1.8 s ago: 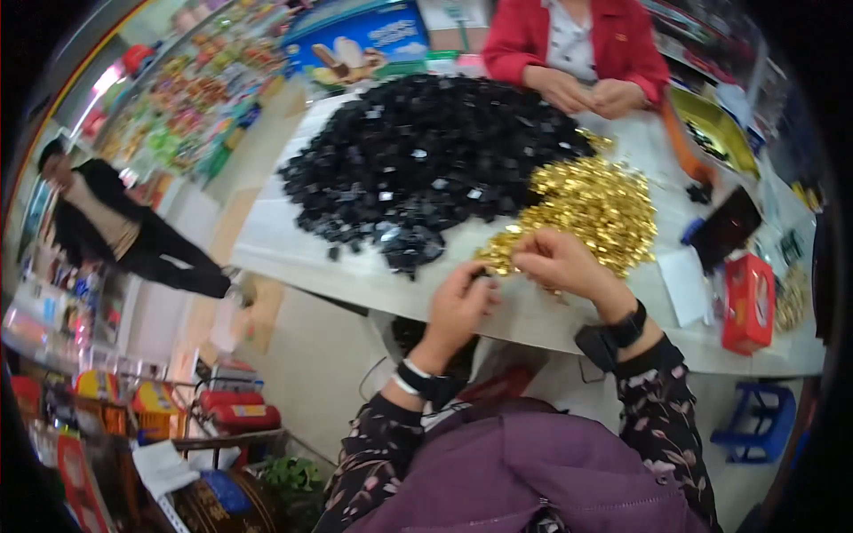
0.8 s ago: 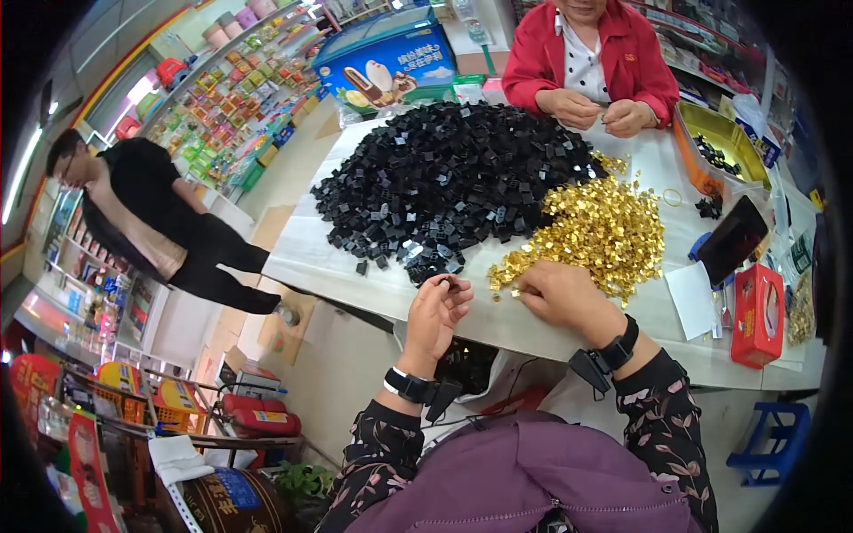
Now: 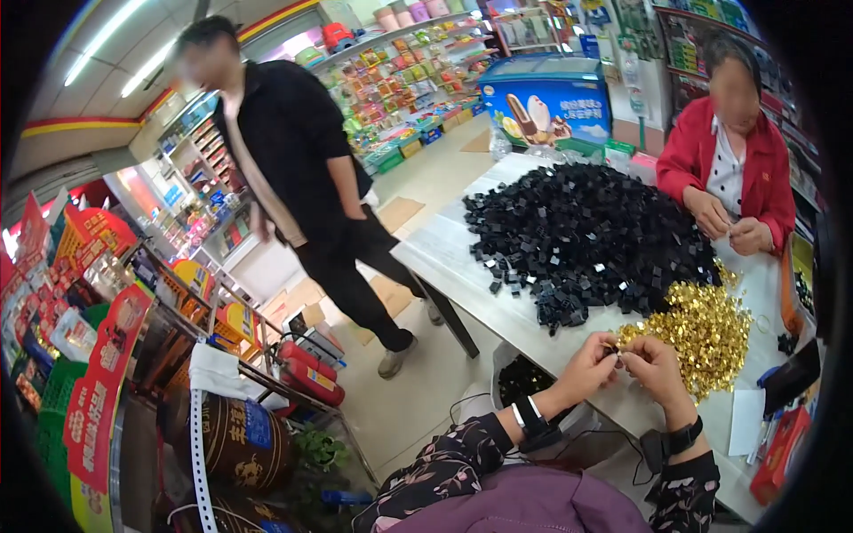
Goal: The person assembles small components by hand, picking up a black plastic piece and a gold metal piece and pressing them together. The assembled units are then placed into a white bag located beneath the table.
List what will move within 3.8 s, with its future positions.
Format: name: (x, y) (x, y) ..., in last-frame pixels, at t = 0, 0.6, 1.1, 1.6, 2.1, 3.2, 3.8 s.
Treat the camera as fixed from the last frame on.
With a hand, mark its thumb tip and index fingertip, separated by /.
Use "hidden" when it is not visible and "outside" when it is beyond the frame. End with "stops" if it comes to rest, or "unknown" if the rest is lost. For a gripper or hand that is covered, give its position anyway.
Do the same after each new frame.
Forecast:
small black plastic piece: (613, 350) (610, 351) (602, 354) (599, 359) (545, 333) hidden hidden
small black plastic piece: hidden hidden hidden hidden hidden (591, 332) (613, 345)
left hand: (612, 354)/(617, 340) (607, 361)/(614, 344) (605, 363)/(612, 350) (600, 362)/(609, 350) (553, 313)/(559, 312) (594, 338)/(591, 326) (616, 352)/(618, 343)
right hand: (624, 356)/(624, 355) (626, 348)/(622, 342) (618, 354)/(618, 354) (611, 356)/(611, 364) (614, 363)/(615, 354) (629, 342)/(630, 334) (629, 344)/(626, 336)

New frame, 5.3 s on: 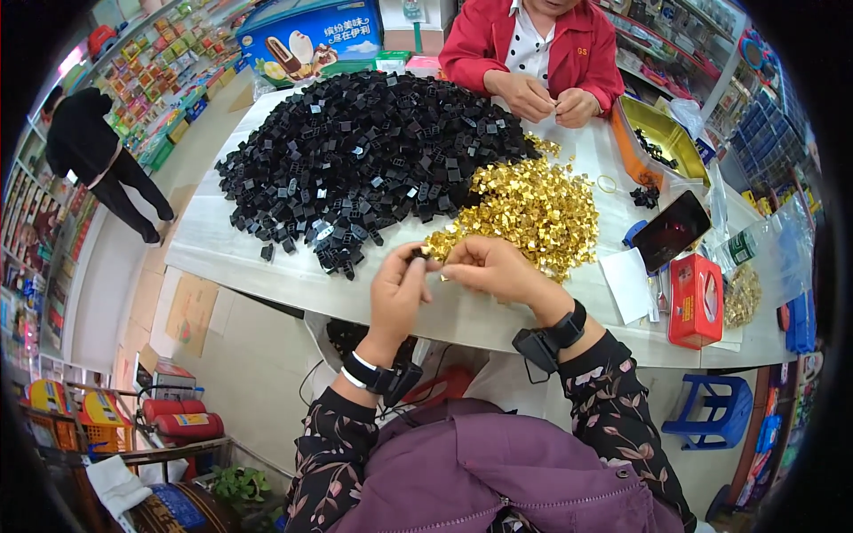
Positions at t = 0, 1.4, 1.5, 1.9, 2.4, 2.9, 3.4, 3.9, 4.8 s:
small black plastic piece: (417, 255) (438, 276) (434, 272) (382, 257) hidden hidden hidden hidden hidden
small black plastic piece: hidden hidden hidden hidden hidden (380, 248) (430, 280) (435, 270) (422, 265)
left hand: (429, 269)/(432, 253) (443, 279)/(447, 263) (442, 277)/(446, 262) (367, 250)/(384, 245) (364, 233)/(363, 235) (385, 254)/(374, 239) (446, 281)/(440, 270) (441, 277)/(440, 263) (438, 273)/(437, 256)
right hand: (448, 272)/(453, 270) (452, 269)/(455, 274) (452, 266)/(454, 272) (460, 271)/(462, 262) (460, 275)/(469, 268) (465, 271)/(472, 268) (450, 264)/(450, 269) (455, 266)/(456, 273) (463, 269)/(465, 266)

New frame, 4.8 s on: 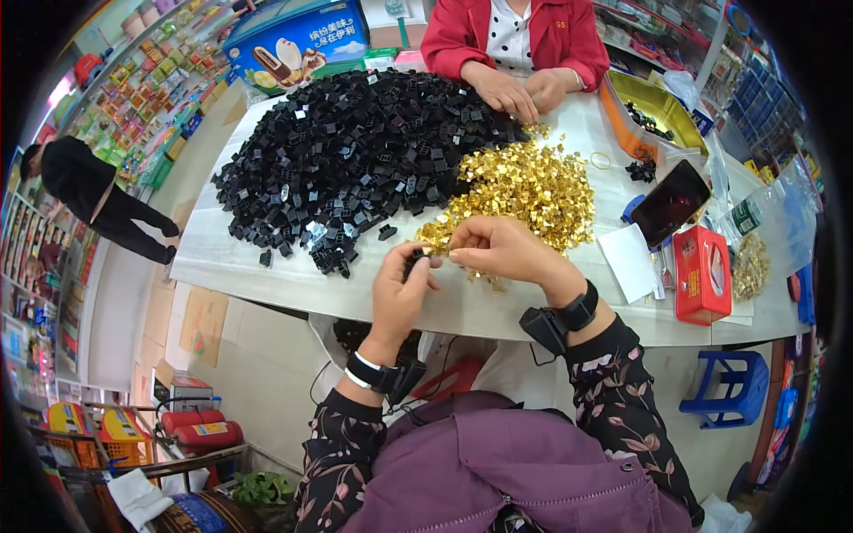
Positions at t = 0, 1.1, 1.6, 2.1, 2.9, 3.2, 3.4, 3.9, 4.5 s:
small black plastic piece: (414, 257) (429, 268) (432, 264) (425, 264) hidden hidden hidden hidden hidden
small black plastic piece: (388, 232) (388, 232) (388, 232) (388, 232) (416, 256) (431, 267) (430, 267) (433, 271) (404, 265)
small gold metal piece: (448, 253) (438, 262) (437, 260) (426, 261) hidden hidden hidden hidden hidden
left hand: (431, 264)/(429, 248) (439, 274)/(435, 252) (439, 271)/(441, 251) (431, 268)/(434, 252) (419, 264)/(415, 249) (437, 277)/(435, 263) (436, 273)/(435, 257) (438, 280)/(438, 264) (420, 267)/(414, 248)
right hand: (455, 258)/(458, 255) (446, 256)/(451, 262) (443, 257)/(451, 264) (446, 263)/(461, 268) (444, 256)/(443, 256) (442, 257)/(443, 261) (445, 257)/(446, 264) (444, 266)/(451, 271) (491, 284)/(497, 272)

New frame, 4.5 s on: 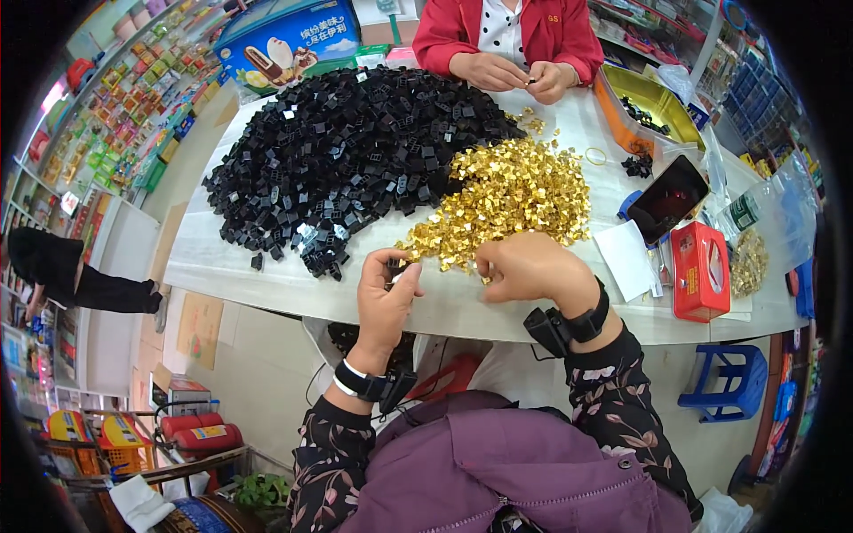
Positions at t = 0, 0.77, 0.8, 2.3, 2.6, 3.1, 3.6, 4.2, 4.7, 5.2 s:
small black plastic piece: (396, 266) (428, 262) (430, 263) (365, 333) hidden hidden hidden hidden hidden hidden
small black plastic piece: hidden hidden hidden hidden hidden (350, 272) (420, 274) (429, 264) (432, 271) (413, 265)
small gold metal piece: (485, 280) (439, 248) (437, 255) hidden hidden hidden hidden hidden hidden hidden
left hand: (412, 268)/(407, 248) (440, 271)/(437, 247) (441, 272)/(438, 248) (367, 339)/(371, 333) (381, 344)/(380, 320) (356, 279)/(346, 263) (434, 277)/(426, 265) (433, 275)/(432, 258) (431, 276)/(435, 260) (422, 271)/(420, 251)
right hand: (486, 284)/(491, 272) (448, 246)/(450, 249) (446, 248)/(448, 251) (446, 277)/(449, 264) (449, 273)/(453, 263) (450, 261)/(451, 256) (434, 268)/(435, 263) (443, 261)/(443, 268) (442, 268)/(449, 270) (442, 268)/(448, 265)

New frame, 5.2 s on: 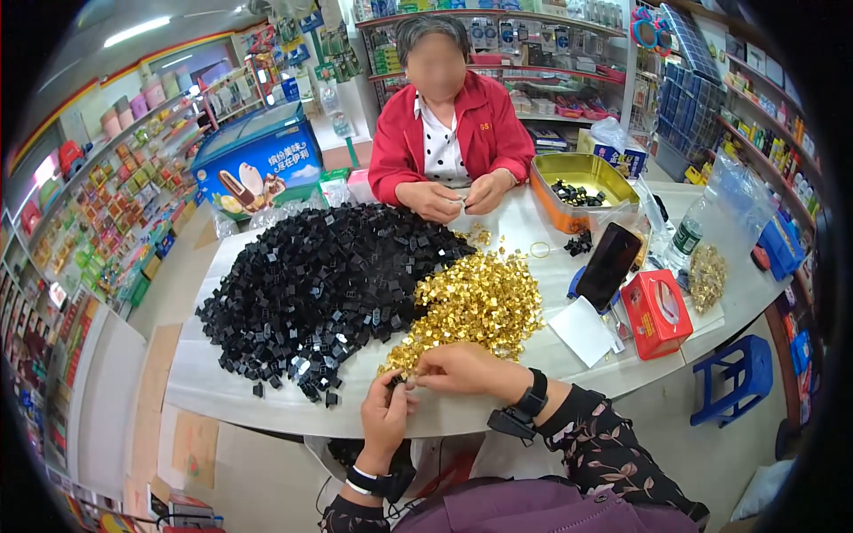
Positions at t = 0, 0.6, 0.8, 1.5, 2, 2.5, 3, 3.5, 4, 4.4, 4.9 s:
small black plastic piece: (396, 382) (394, 386) (397, 383) (398, 387) (404, 384) (405, 388) (400, 383) (395, 382) (350, 407) hidden hidden
left hand: (405, 386)/(400, 370) (402, 386)/(392, 372) (402, 389)/(397, 372) (402, 391)/(400, 377) (407, 391)/(405, 377) (409, 393)/(408, 379) (404, 389)/(407, 378) (388, 383)/(396, 372) (339, 388)/(350, 391) (336, 394)/(326, 392) (338, 399)/(328, 394)
right hand: (421, 381)/(426, 377) (427, 376)/(427, 370) (419, 373)/(418, 366) (415, 387)/(406, 382) (416, 382)/(408, 375) (414, 383)/(407, 376) (408, 381)/(402, 373) (421, 379)/(418, 372) (421, 375)/(418, 369) (416, 371)/(413, 363) (413, 372)/(411, 366)

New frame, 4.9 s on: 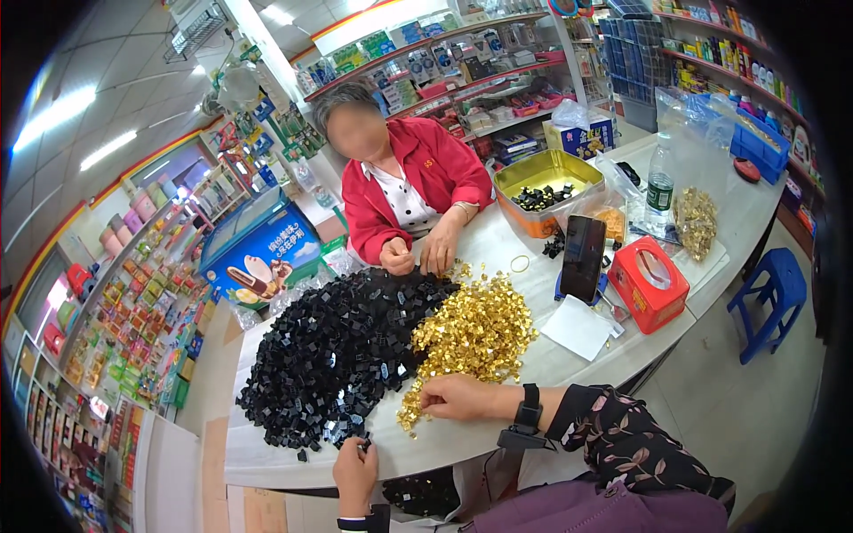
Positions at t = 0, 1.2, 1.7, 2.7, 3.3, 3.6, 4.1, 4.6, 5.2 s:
small black plastic piece: (364, 446) (419, 417) (418, 425) (405, 425) (418, 412) (422, 414) (421, 414) (422, 418) (424, 422)
small gold metal piece: hidden hidden hidden hidden (428, 396) (425, 401) (425, 407) (425, 414) hidden
left hand: (372, 449)/(363, 446) (424, 425)/(420, 412) (428, 429)/(423, 417) (417, 422)/(409, 415) (426, 417)/(422, 405) (427, 419)/(422, 406) (427, 418)/(423, 406) (429, 421)/(425, 409) (430, 426)/(426, 414)
right hand: (429, 410)/(427, 405) (423, 416)/(417, 412) (425, 419)/(423, 420) (436, 417)/(433, 410) (433, 396)/(437, 391) (427, 398)/(433, 398) (427, 401)/(431, 401) (425, 405)/(431, 410) (427, 418)/(437, 420)

